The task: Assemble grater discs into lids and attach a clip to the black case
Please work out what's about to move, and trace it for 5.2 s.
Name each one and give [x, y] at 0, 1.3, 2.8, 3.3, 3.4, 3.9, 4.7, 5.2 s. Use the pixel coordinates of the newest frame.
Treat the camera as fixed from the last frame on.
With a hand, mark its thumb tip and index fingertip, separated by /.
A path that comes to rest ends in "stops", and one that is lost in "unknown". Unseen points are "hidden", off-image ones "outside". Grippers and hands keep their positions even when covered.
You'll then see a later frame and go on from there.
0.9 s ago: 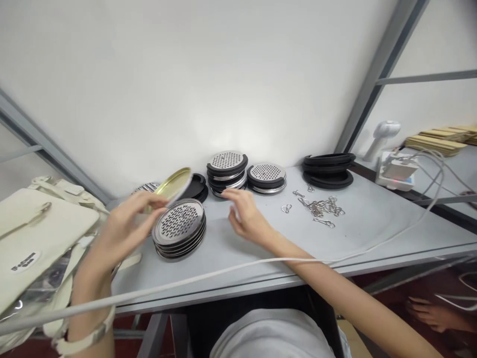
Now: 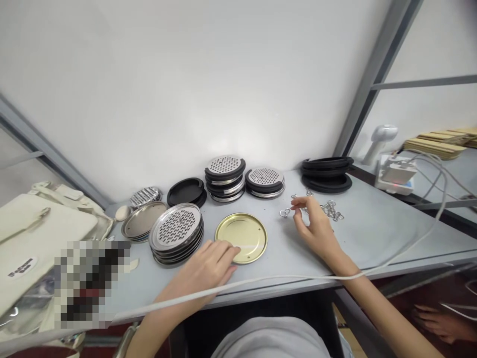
perforated silver grater disc: [145, 196] [148, 194] [142, 187] [140, 152] [148, 144] [236, 205] [251, 247] [250, 246]
left hand: [232, 267]/[240, 255] [147, 200]/[143, 202] [140, 192]/[135, 193] [141, 165]/[137, 164] [145, 160]/[142, 159] [215, 212]/[214, 214] [229, 242]/[234, 242] [224, 243]/[226, 249]
right hand: [297, 211]/[293, 205] [292, 215]/[289, 207] [291, 217]/[287, 212] [291, 218]/[285, 215] [291, 219]/[285, 216] [289, 220]/[283, 218] [289, 221]/[282, 219] [264, 270]/[255, 239]

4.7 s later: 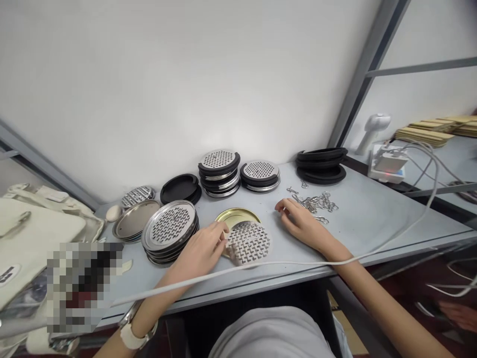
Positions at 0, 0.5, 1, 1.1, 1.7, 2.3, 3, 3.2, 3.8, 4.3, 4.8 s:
gold metal lid: [236, 227] [236, 227] [233, 233] [233, 234] [235, 237] [236, 237] [237, 238] stops
perforated silver grater disc: [247, 243] [247, 242] [243, 238] [240, 235] [240, 236] [240, 236] [241, 235] [241, 235] [242, 235] [246, 234] [246, 235]
left hand: [225, 239]/[230, 239] [220, 240]/[222, 246] [221, 245]/[220, 233] [222, 245]/[220, 232] [224, 246]/[223, 233] [225, 249]/[226, 242] [238, 272]/[248, 258] [236, 270]/[248, 257] [238, 269]/[248, 258] [263, 240]/[260, 228] [265, 243]/[260, 226]
right hand: [284, 214]/[278, 213] [261, 265]/[251, 234] [253, 259]/[242, 239] [252, 256]/[242, 237] [254, 254]/[244, 238] [254, 257]/[243, 240] [268, 226]/[262, 226] [268, 228]/[262, 229] [269, 227]/[263, 226] stops

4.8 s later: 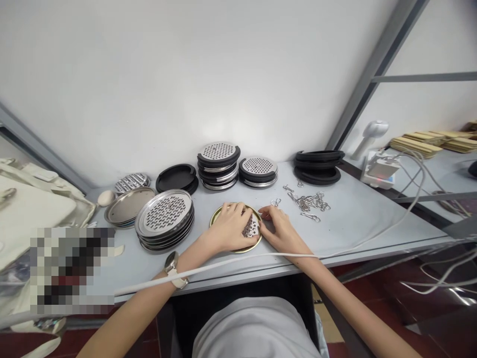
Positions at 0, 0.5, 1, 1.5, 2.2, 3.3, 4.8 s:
left hand: [258, 235]/[254, 220] [256, 238]/[255, 218] [255, 231]/[260, 221] [255, 236]/[260, 219] [255, 232]/[259, 220] [254, 233]/[257, 218] [256, 245]/[256, 232]

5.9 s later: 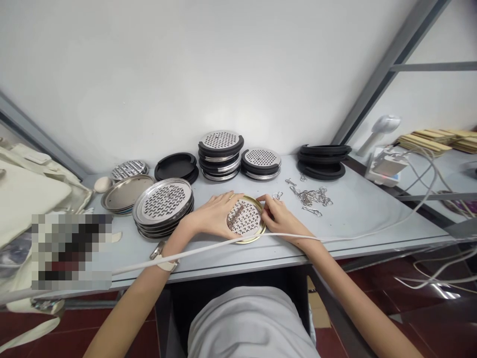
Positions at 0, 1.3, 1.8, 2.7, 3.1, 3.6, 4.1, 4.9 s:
left hand: [243, 242]/[249, 199] [242, 238]/[245, 188] [241, 237]/[246, 192] [244, 238]/[251, 199] [243, 235]/[248, 196] [243, 238]/[249, 198] [244, 240]/[248, 197] [242, 237]/[242, 199]
right hand: [264, 212]/[256, 205] [264, 211]/[256, 205] [259, 211]/[255, 203] [247, 233]/[244, 217] [250, 228]/[248, 223] [255, 227]/[253, 229] [255, 231]/[250, 233] [253, 230]/[251, 236]

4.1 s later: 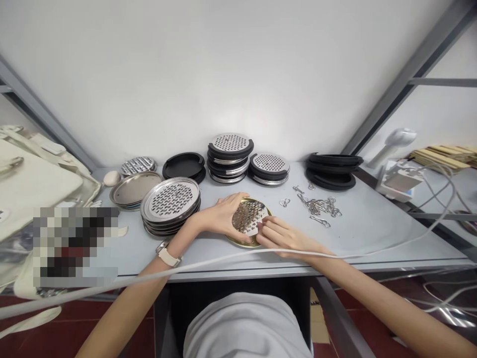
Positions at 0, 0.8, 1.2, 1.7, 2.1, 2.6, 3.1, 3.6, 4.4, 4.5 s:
right hand: [262, 236]/[257, 239] [260, 236]/[257, 241] [270, 239]/[255, 237] [258, 237]/[255, 195] [255, 239]/[255, 191] [255, 238]/[254, 191] [256, 235]/[251, 195] stops

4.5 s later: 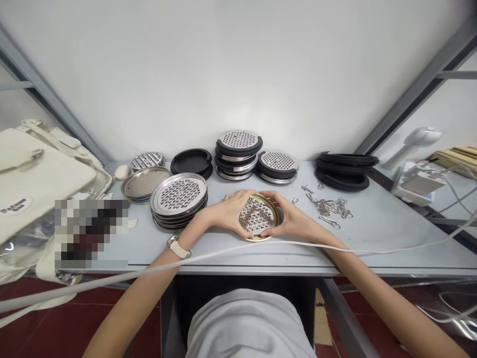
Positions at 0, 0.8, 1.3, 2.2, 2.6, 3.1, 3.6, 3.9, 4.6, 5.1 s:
right hand: [264, 234]/[259, 194] [267, 229]/[260, 199] [269, 211]/[265, 213] [263, 221]/[247, 212] [263, 222]/[247, 213] [271, 223]/[254, 208] [265, 236]/[258, 193] [266, 237]/[256, 191] [262, 233]/[257, 187] [261, 230]/[254, 192]

